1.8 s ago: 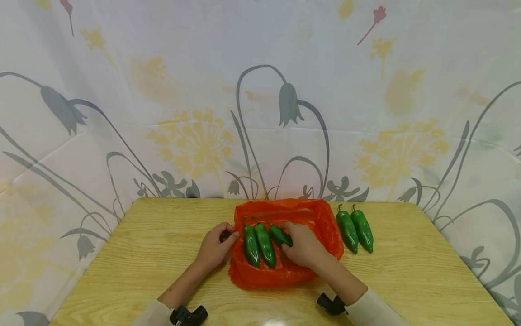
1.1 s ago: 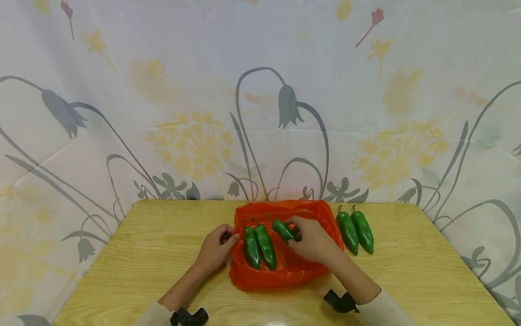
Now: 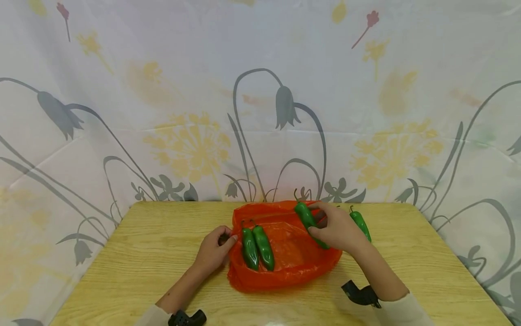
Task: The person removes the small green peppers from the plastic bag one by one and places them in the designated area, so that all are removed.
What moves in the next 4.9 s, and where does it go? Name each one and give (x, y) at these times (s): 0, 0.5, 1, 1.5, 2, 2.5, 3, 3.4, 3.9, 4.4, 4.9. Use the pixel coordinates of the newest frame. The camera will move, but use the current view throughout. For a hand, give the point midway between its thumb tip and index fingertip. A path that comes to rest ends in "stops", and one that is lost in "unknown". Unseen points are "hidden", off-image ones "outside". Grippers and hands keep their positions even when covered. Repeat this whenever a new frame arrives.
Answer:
small green pepper: (309, 222) (315, 218) (327, 218) (343, 218) (357, 216) (368, 218) (374, 223) (376, 225) (376, 228) stops
right hand: (309, 219) (316, 215) (328, 216) (345, 217) (358, 212) (369, 213) (376, 216) (378, 219) (380, 224) stops

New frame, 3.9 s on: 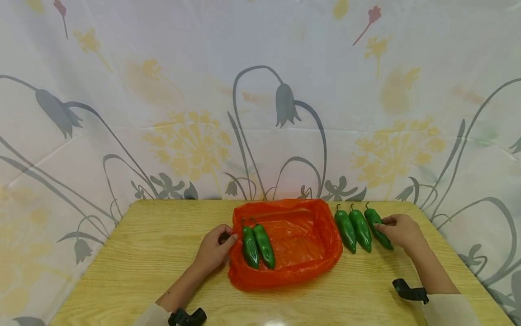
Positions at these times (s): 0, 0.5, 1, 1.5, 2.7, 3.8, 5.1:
right hand: (380, 223) (382, 224) (381, 224) (382, 218) (349, 215) (313, 229) (275, 239)

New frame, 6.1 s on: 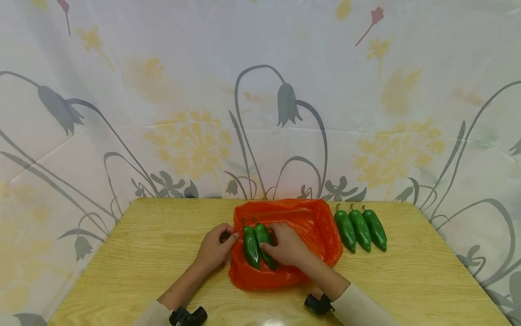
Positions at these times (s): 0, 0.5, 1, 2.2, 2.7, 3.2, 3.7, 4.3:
small green pepper: (265, 244) (265, 243) (268, 241) (281, 237) (292, 234) (303, 234) (315, 232) (335, 233)
right hand: (266, 238) (267, 241) (269, 240) (284, 236) (295, 233) (307, 231) (320, 230) (338, 232)

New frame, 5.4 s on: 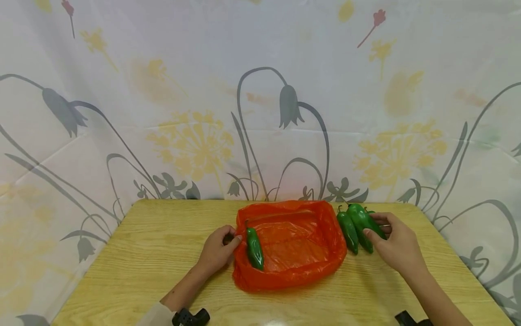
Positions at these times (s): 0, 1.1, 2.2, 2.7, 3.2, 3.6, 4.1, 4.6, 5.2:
small green pepper: (366, 221) (385, 217) (396, 226) (395, 230) (394, 231) stops
right hand: (368, 222) (388, 218) (400, 223) (400, 227) (400, 227) (400, 227) (399, 226) (397, 221) (379, 216)

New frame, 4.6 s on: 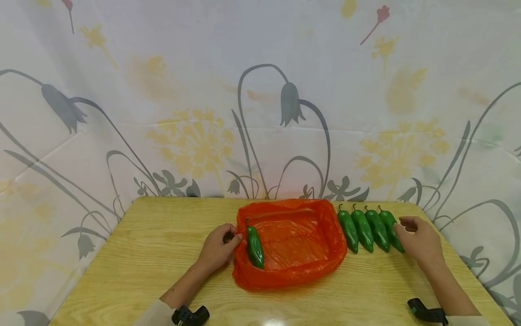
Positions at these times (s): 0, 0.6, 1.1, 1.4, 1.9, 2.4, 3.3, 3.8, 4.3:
right hand: (398, 220) (379, 216) (357, 219) (341, 223) (325, 227) (298, 230) (265, 236) (258, 232) (256, 235)

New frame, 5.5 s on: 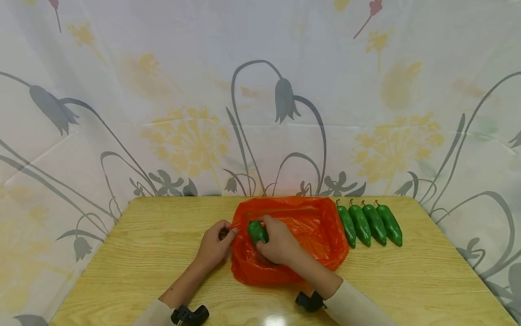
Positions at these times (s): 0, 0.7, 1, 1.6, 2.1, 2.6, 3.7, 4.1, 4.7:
small green pepper: (260, 235) (270, 224) (274, 223) (293, 221) (311, 219) (324, 214) (371, 205) (380, 205) (391, 208)
right hand: (260, 232) (269, 220) (275, 218) (293, 214) (311, 213) (324, 208) (372, 200) (381, 200) (393, 202)

